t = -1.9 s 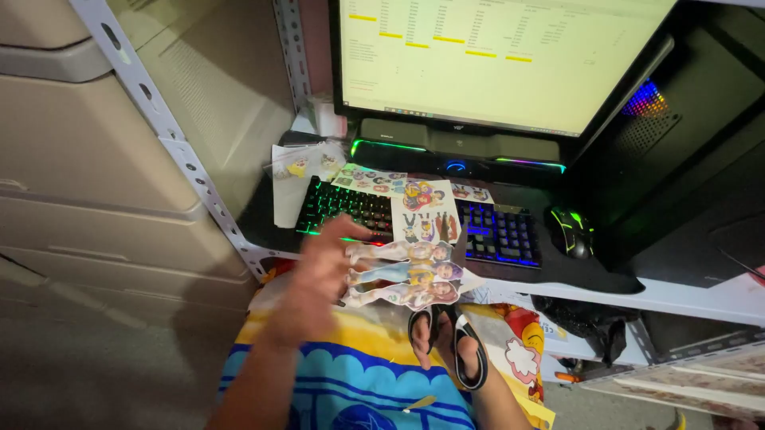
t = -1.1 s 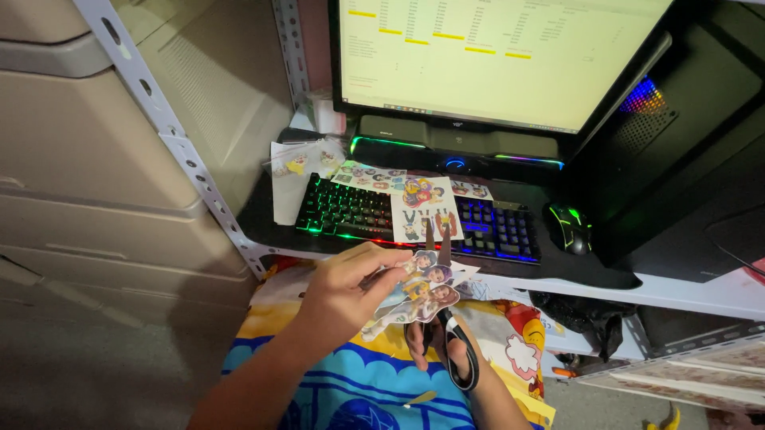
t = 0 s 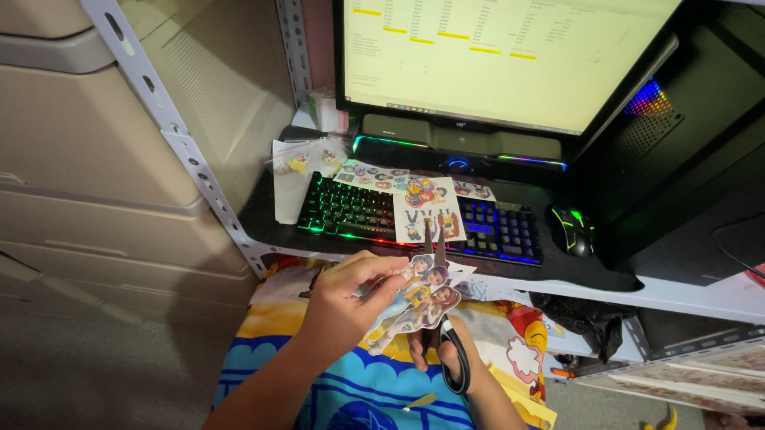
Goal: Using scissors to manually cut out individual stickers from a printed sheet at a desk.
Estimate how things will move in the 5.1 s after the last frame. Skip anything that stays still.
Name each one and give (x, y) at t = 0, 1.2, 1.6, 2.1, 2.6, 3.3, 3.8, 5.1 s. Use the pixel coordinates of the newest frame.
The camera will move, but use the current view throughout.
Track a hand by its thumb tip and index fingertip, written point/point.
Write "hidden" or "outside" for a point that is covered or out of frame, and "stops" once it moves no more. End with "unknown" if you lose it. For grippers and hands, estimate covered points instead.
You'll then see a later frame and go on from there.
black and white scissors: (440, 318) (439, 321) (438, 321) (438, 323) (438, 323) (440, 331) (473, 329) (452, 314)
cut-out sticker of three girls: (412, 301) (406, 299) (401, 298) (396, 298) (393, 296) (386, 302) (417, 296) (354, 175)
left hand: (402, 279)/(406, 263) (394, 275)/(405, 261) (393, 274)/(404, 261) (393, 271)/(406, 262) (392, 268)/(406, 262) (395, 275)/(407, 268) (423, 277)/(433, 262) (331, 195)/(332, 172)
right hand: (450, 348)/(417, 353) (448, 348)/(419, 357) (448, 352)/(419, 357) (447, 352)/(421, 358) (448, 353)/(425, 361) (449, 362)/(435, 368) (472, 356)/(460, 362) (447, 340)/(453, 306)

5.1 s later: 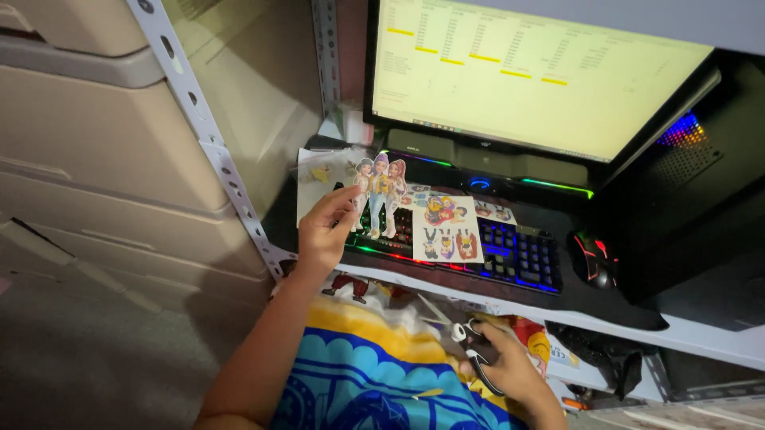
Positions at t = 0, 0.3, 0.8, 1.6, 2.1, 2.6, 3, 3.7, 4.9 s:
black and white scissors: (466, 338) (472, 329) (447, 338) (504, 330) (501, 333) (460, 333) (483, 322) (449, 327) (478, 335)
cut-out sticker of three girls: (380, 195) (358, 171) (356, 190) (472, 267) (458, 301) (417, 310) (428, 294) (485, 223) (385, 208)
left hand: (356, 212)/(359, 191) (349, 191)/(333, 167) (345, 201)/(345, 178) (451, 299)/(449, 267) (433, 346)/(431, 294) (333, 378)/(325, 352) (319, 416)/(303, 416) (475, 227)/(465, 180) (375, 204)/(369, 197)
right hand: (460, 365)/(468, 330) (463, 355)/(472, 326) (446, 359)/(455, 333) (470, 345)/(477, 326) (460, 332)/(472, 330) (430, 338)/(444, 332) (443, 326)/(459, 319) (428, 333)/(433, 329) (457, 354)/(459, 330)

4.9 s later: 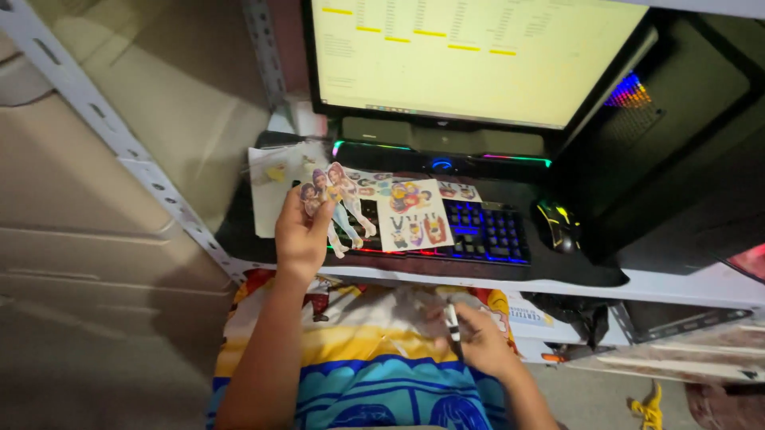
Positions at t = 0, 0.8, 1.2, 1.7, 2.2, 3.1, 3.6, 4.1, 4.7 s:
black and white scissors: (452, 320) (400, 327) (396, 324) (405, 320) (411, 319) (411, 316) (424, 313) (417, 333) (415, 322)
cut-out sticker of three girls: (338, 207) (360, 223) (483, 201) (489, 221) stops
square sticker sheet with group pictures: (414, 214) (414, 214) (414, 214) (414, 214) (418, 216) (440, 182) (423, 181) (416, 212) (427, 197)
left hand: (329, 202)/(322, 195) (362, 219)/(349, 189) (469, 204)/(473, 170) (419, 198)/(408, 182) (404, 244)/(383, 225) (417, 159)/(423, 152) (385, 187)/(380, 181) (365, 244)/(369, 221) (396, 265)/(383, 225)
right hand: (433, 343)/(432, 318) (383, 348)/(386, 336) (383, 350)/(388, 338) (389, 347)/(397, 337) (396, 344)/(398, 335) (397, 340)/(397, 331) (419, 332)/(398, 331) (415, 370)/(382, 333) (408, 359)/(395, 314)

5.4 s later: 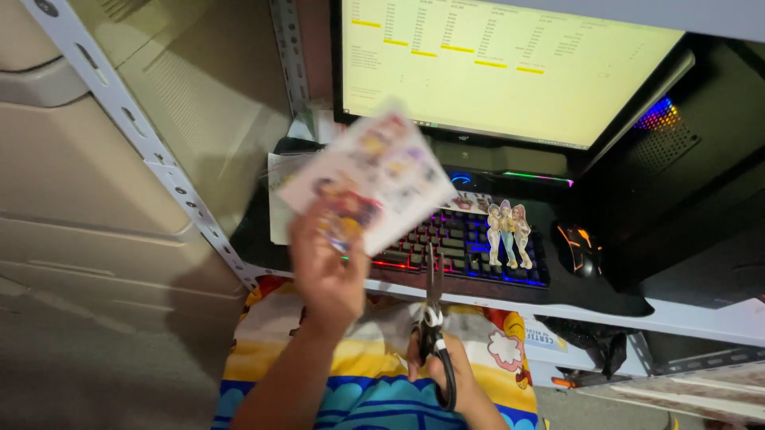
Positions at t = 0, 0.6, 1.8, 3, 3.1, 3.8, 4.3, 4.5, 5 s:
black and white scissors: (433, 327) (489, 317) (506, 327) (480, 293) (473, 289) (473, 280) (462, 306) (467, 308) (470, 308)
square sticker sheet with group pictures: (367, 182) (399, 295) (428, 286) (406, 269) (398, 267) (391, 258) (411, 249) stops
small sticker sheet with cartoon heads: (370, 193) (370, 193) (378, 194) (404, 232) (392, 231) (367, 230) (385, 233) stops
left hand: (354, 236)/(326, 207) (377, 267)/(391, 267) (360, 185)/(337, 180) (356, 213)/(355, 210) (353, 213)/(354, 209) (332, 216)/(329, 195) (428, 209)/(416, 187) (430, 206)/(419, 187) (428, 206)/(429, 191)
right hand: (432, 360)/(413, 370) (441, 324)/(441, 325) (451, 317)/(465, 320) (432, 301)/(434, 292) (426, 300)/(425, 288) (441, 298)/(430, 269) (431, 324)/(415, 310) (434, 322)/(422, 315) (437, 320)/(425, 314)

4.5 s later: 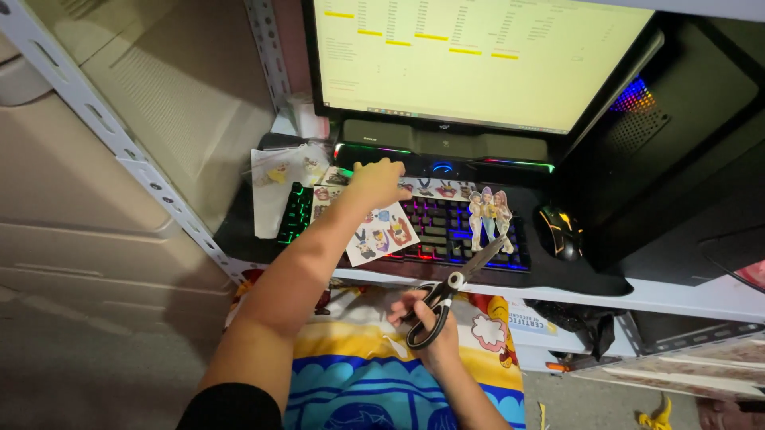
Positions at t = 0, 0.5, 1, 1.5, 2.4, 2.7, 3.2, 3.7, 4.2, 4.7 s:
black and white scissors: (448, 289) (452, 289) (455, 286) (458, 285) (458, 285) (456, 285) (457, 290) (494, 269) (532, 259) (524, 279)
long sticker strip with six characters: (422, 188) (422, 188) (422, 188) (421, 183) (419, 159) (416, 166) (415, 164) (400, 250) (373, 289) (365, 279)
left hand: (411, 191)/(401, 174) (410, 192)/(411, 177) (410, 183)/(387, 177) (415, 191)/(402, 191) (404, 151)/(399, 165) (397, 157)/(397, 164) (400, 162)/(409, 162) (374, 259)/(388, 258) (344, 271)/(353, 271) (425, 297)/(427, 266)
right hand: (416, 303)/(406, 298) (419, 301)/(408, 296) (421, 297)/(411, 293) (425, 296)/(416, 292) (425, 294)/(420, 293) (425, 296)/(419, 293) (426, 299)/(420, 296) (476, 289)/(447, 282) (470, 266)/(470, 241) (461, 271)/(468, 269)

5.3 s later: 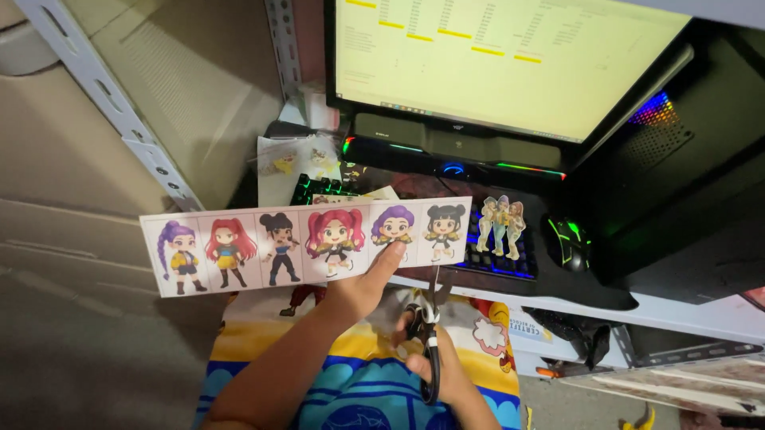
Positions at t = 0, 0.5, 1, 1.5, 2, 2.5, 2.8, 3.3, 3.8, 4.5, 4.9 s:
black and white scissors: (428, 325) (421, 318) (420, 316) (419, 314) (419, 316) (416, 316) (415, 316) (415, 314) (414, 312) (410, 295) (407, 272)
long sticker strip with six characters: (311, 245) (322, 260) (321, 263) (320, 270) (320, 267) (320, 262) (319, 264) (319, 261) (320, 258) (328, 242) (335, 215)
left hand: (401, 251)/(396, 228) (409, 261)/(406, 238) (409, 260)/(400, 240) (407, 260)/(403, 241) (408, 261)/(402, 244) (404, 259)/(396, 237) (404, 260)/(395, 238) (405, 260)/(395, 235) (403, 259)/(394, 236) (397, 251)/(382, 222) (398, 223)/(392, 215)
right hand: (410, 359)/(396, 332) (416, 349)/(393, 335) (414, 346)/(395, 349) (411, 346)/(394, 350) (413, 346)/(397, 352) (417, 346)/(398, 357) (417, 347)/(397, 355) (413, 342)/(399, 358) (407, 341)/(398, 356) (403, 308)/(396, 328) (402, 274)/(395, 309)

